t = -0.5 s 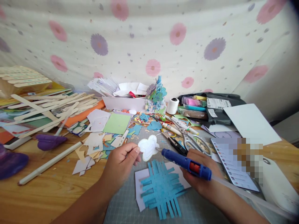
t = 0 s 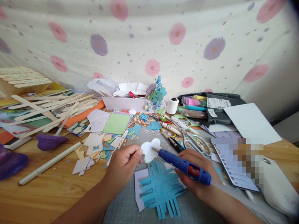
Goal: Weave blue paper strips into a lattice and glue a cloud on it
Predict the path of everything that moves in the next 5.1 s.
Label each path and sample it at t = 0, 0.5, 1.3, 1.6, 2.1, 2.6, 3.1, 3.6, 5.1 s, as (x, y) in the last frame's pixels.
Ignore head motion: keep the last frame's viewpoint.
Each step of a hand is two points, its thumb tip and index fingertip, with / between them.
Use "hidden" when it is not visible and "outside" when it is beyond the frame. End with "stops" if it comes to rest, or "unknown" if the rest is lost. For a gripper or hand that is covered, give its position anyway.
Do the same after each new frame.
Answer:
white paper cloud cutout: (150, 150) (151, 151) (164, 180) (166, 183) (169, 182) (169, 178) (170, 176) stops
blue woven paper lattice: (161, 187) (161, 187) (161, 187) (163, 189) (166, 184) (166, 181) stops
blue hot glue gun: (184, 166) (183, 169) (205, 142) (203, 143) (189, 149) (181, 150) stops
pale lavender paper sheet: (139, 185) (139, 185) (139, 185) (139, 185) (157, 171) (160, 196) (157, 198) (157, 199) (165, 197)
left hand: (141, 150)/(141, 162) (140, 151)/(140, 163) (151, 186)/(160, 184) (152, 190)/(161, 189) (155, 191)/(162, 189) (156, 189)/(163, 184) (158, 184)/(163, 180) (159, 184)/(163, 180) (150, 175)/(163, 172)
right hand: (180, 171)/(178, 172) (180, 172)/(187, 179) (192, 149)/(193, 146) (190, 150)/(190, 148) (181, 160)/(179, 157) (176, 162)/(175, 161) (176, 161)/(176, 161) (176, 161)/(176, 160) (177, 159)/(177, 159)

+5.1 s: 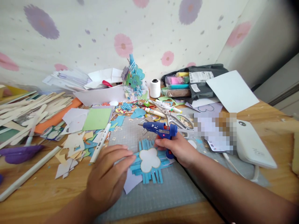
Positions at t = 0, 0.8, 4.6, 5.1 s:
blue hot glue gun: (161, 131) (167, 126) (261, 120) (261, 120)
left hand: (128, 164)/(140, 158) (153, 221)/(149, 152) (122, 178)/(123, 169) (151, 204)/(149, 159)
right hand: (156, 142)/(158, 142) (158, 137)/(159, 135) (206, 140)/(199, 135) (161, 202)/(148, 155)

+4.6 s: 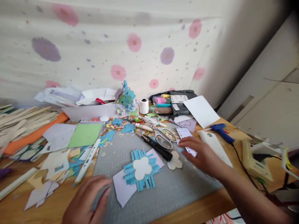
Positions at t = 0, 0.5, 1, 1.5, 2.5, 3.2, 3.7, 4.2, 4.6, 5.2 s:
white paper cloud cutout: (142, 167) (140, 174) (139, 173) (138, 176) (131, 147) (134, 166) (133, 167) (133, 163) (134, 166) (131, 169)
blue woven paper lattice: (142, 169) (141, 174) (140, 174) (139, 179) (131, 147) (134, 164) (132, 164) (133, 161) (135, 166) (132, 168)
left hand: (112, 194)/(114, 184) (141, 220)/(140, 172) (129, 192)/(128, 165) (124, 193)/(131, 178) (102, 140)/(113, 135) (129, 158)/(129, 161) (132, 158)/(129, 165) (130, 157)/(128, 160) (126, 150)/(126, 159) (124, 150)/(123, 148)
right hand: (185, 150)/(180, 146) (150, 213)/(138, 168) (149, 203)/(136, 170) (152, 177)/(141, 164) (136, 146)/(143, 132) (135, 156)/(142, 153) (134, 162)/(136, 158) (134, 156)/(138, 156) (132, 158)/(137, 161) (131, 160)/(136, 161)

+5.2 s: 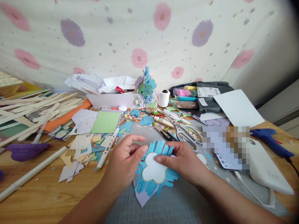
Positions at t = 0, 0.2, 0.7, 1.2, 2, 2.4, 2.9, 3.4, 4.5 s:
white paper cloud cutout: (154, 168) (159, 158) (155, 144) (156, 141) (155, 141) (167, 133) (157, 158) (125, 120) hidden
blue woven paper lattice: (155, 167) (158, 159) (155, 143) (156, 139) (156, 140) (168, 134) (156, 154) (124, 120) (95, 157)
silver metal scissors: (185, 133) (185, 133) (185, 133) (185, 133) (185, 133) (185, 133) (185, 133) (185, 133) (174, 124)
left hand: (147, 145)/(144, 142) (154, 152)/(145, 138) (149, 146)/(138, 132) (153, 148)/(141, 135) (157, 155)/(145, 134) (142, 140)/(138, 145) (152, 165)/(154, 161) (124, 130)/(119, 134) (78, 143)/(77, 135)
right hand: (156, 158)/(160, 160) (160, 149)/(160, 151) (157, 151)/(157, 147) (156, 151)/(154, 140) (161, 144)/(158, 148) (173, 135)/(167, 135) (195, 129)/(177, 131) (187, 124)/(184, 125) (183, 128)/(176, 118)

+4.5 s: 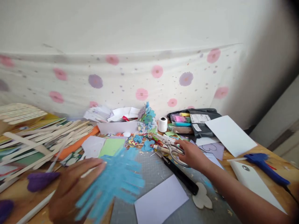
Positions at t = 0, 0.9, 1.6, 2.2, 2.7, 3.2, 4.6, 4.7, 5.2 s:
blue woven paper lattice: (113, 182) (117, 209) (142, 186) (141, 177) (143, 177) (145, 177) (145, 179) stops
silver metal scissors: (174, 150) (169, 146) stops
left hand: (102, 170)/(102, 163) (99, 209)/(106, 197) (128, 180)/(126, 186) (128, 174)/(125, 183) (130, 176)/(126, 183) (132, 177)/(126, 186) (138, 186)/(135, 184) (138, 187)/(135, 185) (140, 189)/(136, 183)
right hand: (182, 154)/(176, 144) (156, 160)/(153, 161) (155, 174)/(160, 178) (156, 175)/(161, 184) (156, 175)/(162, 184) (157, 173)/(166, 183) (160, 178)/(163, 168) (159, 180)/(161, 167) (167, 182)/(161, 186)

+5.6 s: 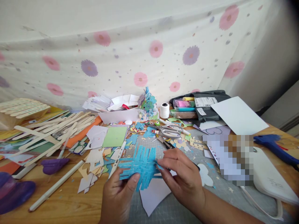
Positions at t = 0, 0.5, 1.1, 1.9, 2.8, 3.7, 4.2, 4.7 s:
white paper cloud cutout: hidden hidden hidden (147, 166) (155, 163) (148, 161) (108, 148) (69, 136)
blue woven paper lattice: (142, 167) (145, 166) (150, 169) (147, 170) (155, 164) (149, 159) (108, 148) (68, 137)
left hand: (139, 173)/(136, 170) (141, 172)/(139, 168) (143, 169)/(143, 164) (126, 165)/(129, 159) (149, 170)/(149, 166) unknown
right hand: (161, 165)/(156, 164) (157, 159)/(160, 161) (157, 157)/(156, 152) (166, 169)/(157, 171) (156, 158)/(158, 141) (152, 168)/(155, 136) (186, 141)/(183, 139) (168, 133)/(166, 134)

